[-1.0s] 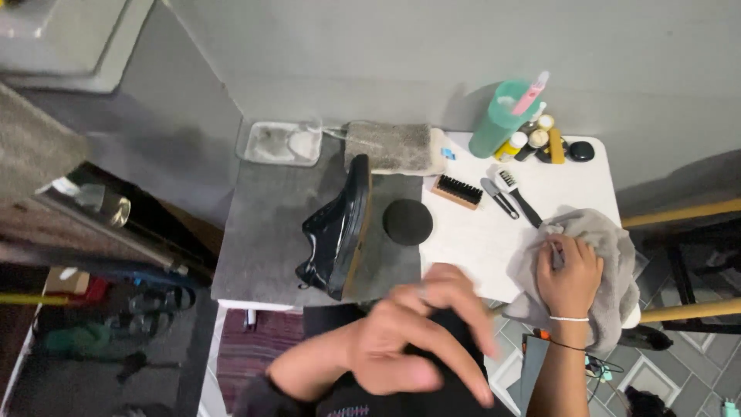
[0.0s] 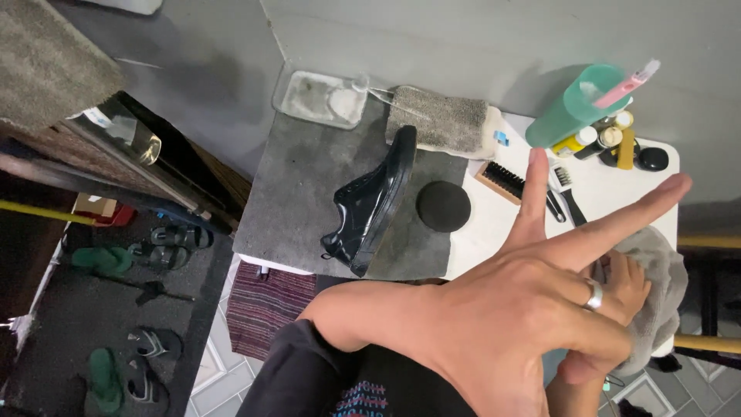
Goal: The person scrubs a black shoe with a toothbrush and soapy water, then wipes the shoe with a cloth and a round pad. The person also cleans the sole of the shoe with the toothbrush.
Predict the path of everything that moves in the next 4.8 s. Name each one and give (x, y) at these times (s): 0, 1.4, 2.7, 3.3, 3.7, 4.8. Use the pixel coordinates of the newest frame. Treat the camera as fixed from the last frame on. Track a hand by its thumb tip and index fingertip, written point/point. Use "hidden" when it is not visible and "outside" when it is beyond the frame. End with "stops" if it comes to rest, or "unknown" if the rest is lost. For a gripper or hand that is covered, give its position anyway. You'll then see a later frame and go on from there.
black shoe with tan sole: (374, 203) (374, 206) (372, 197) (388, 202) (391, 207) (374, 173)
clear toothbrush with white bristles: (394, 101) (384, 92) (343, 84) (359, 75) (359, 91) (437, 169)
left hand: (600, 406)/(551, 367) (326, 216)/(330, 252) (324, 200)/(338, 225) (336, 195)/(337, 211) (344, 235)/(350, 225) (327, 224)/(336, 202)
right hand: (588, 257)/(596, 244) (402, 103)/(394, 96) (361, 83)/(350, 84) (370, 76)/(365, 83) (371, 89)/(361, 92) (443, 182)/(438, 168)

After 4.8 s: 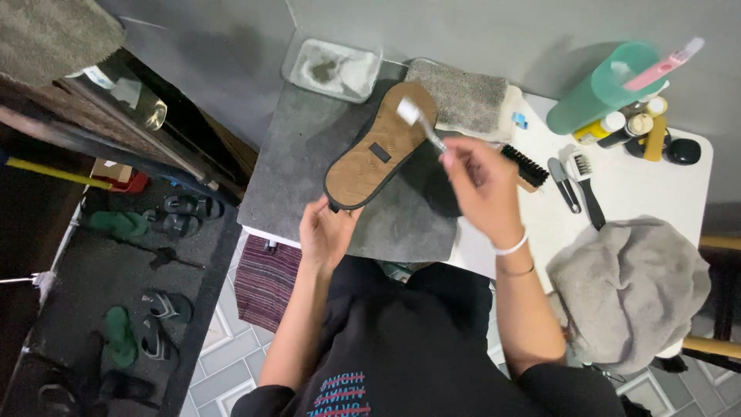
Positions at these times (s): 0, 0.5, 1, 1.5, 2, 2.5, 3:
clear toothbrush with white bristles: (432, 136) (392, 203) (391, 199) (385, 206) (407, 197) (450, 174) (400, 196)
left hand: (326, 196)/(337, 174) (341, 206)/(344, 186) (341, 204)/(337, 198) (337, 198)/(343, 185) (334, 194)/(346, 182) (332, 196)/(347, 185) (339, 204)/(354, 189)
right hand: (447, 157)/(442, 142) (410, 215)/(398, 203) (409, 211)/(396, 202) (400, 217)/(393, 223) (421, 211)/(413, 203) (460, 192)/(458, 175) (412, 212)/(407, 200)

